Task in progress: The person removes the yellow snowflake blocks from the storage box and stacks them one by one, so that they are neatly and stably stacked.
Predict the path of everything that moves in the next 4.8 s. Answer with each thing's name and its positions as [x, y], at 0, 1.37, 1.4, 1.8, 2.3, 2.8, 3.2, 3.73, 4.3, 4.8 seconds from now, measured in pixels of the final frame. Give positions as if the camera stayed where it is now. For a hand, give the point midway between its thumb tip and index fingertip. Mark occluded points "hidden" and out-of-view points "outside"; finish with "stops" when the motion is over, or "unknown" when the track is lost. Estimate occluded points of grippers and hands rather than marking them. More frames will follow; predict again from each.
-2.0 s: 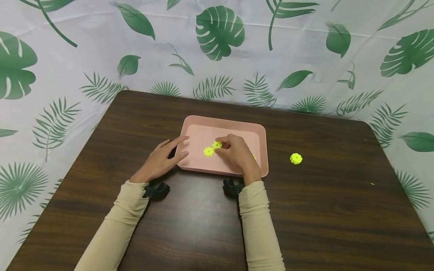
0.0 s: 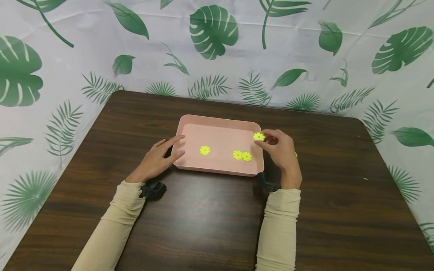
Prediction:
yellow snowflake block: [259, 137] [295, 153] [295, 153] [293, 154] stops
right hand: [260, 138] [297, 153] [297, 153] [294, 154] [294, 153] [294, 154] [296, 152] [297, 147] [279, 135] [239, 131]

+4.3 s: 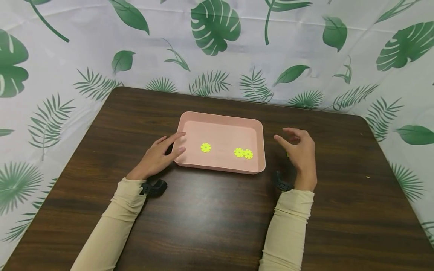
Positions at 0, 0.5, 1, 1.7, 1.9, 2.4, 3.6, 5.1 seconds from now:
yellow snowflake block: [206, 148] [206, 148] [206, 148] [206, 147] [205, 147] [206, 148] [220, 141] [299, 147]
right hand: [281, 133] [240, 129] [206, 146] [207, 149] [206, 148] [206, 149] [220, 143] [299, 147]

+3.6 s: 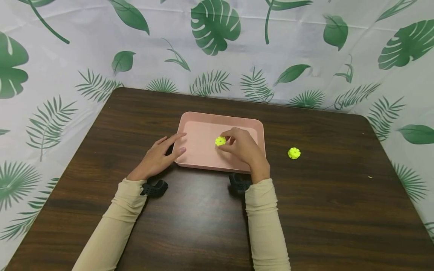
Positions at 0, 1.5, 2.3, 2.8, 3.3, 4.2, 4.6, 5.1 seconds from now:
yellow snowflake block: [220, 141] [300, 147] [296, 151] stops
yellow snowflake block: [249, 154] [249, 154] [249, 154] [249, 154] [249, 154] [242, 153] [239, 153] [230, 151]
yellow snowflake block: [239, 153] [239, 153] [239, 153] [239, 153] [239, 153] [239, 153] [231, 155] [225, 153]
right hand: [221, 143] [300, 147] [297, 152] [300, 149] [278, 138] [240, 155] [243, 151] [232, 153]

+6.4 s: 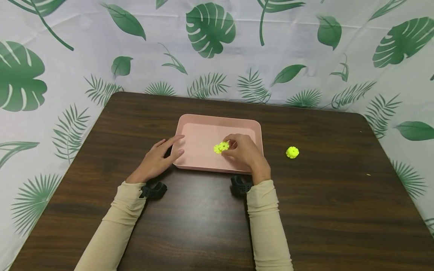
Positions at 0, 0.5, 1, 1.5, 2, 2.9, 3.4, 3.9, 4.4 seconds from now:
yellow snowflake block: [224, 145] [244, 138] [281, 140] [300, 151] [295, 150] stops
right hand: [225, 148] [245, 141] [281, 140] [301, 150] [296, 151] [295, 150] [295, 151] [302, 142] [266, 127]

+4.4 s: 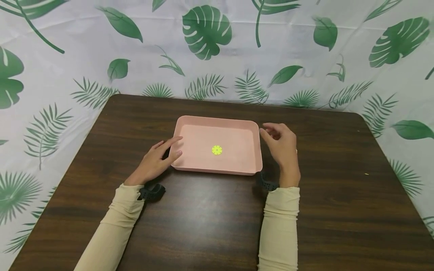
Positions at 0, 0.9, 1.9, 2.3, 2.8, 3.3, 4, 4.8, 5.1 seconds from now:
yellow snowflake block: [217, 150] [217, 150] [217, 149] [221, 143] [244, 137] [278, 138] [295, 150] stops
right hand: [263, 129] [217, 151] [217, 151] [221, 145] [245, 139] [279, 138] [296, 150] stops

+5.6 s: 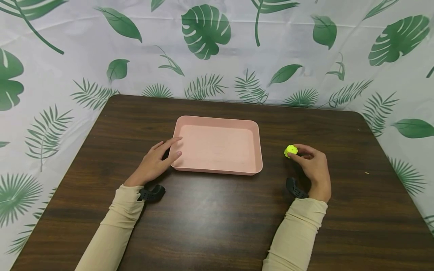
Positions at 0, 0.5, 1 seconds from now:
right hand: [294, 149] [298, 144] [253, 140]

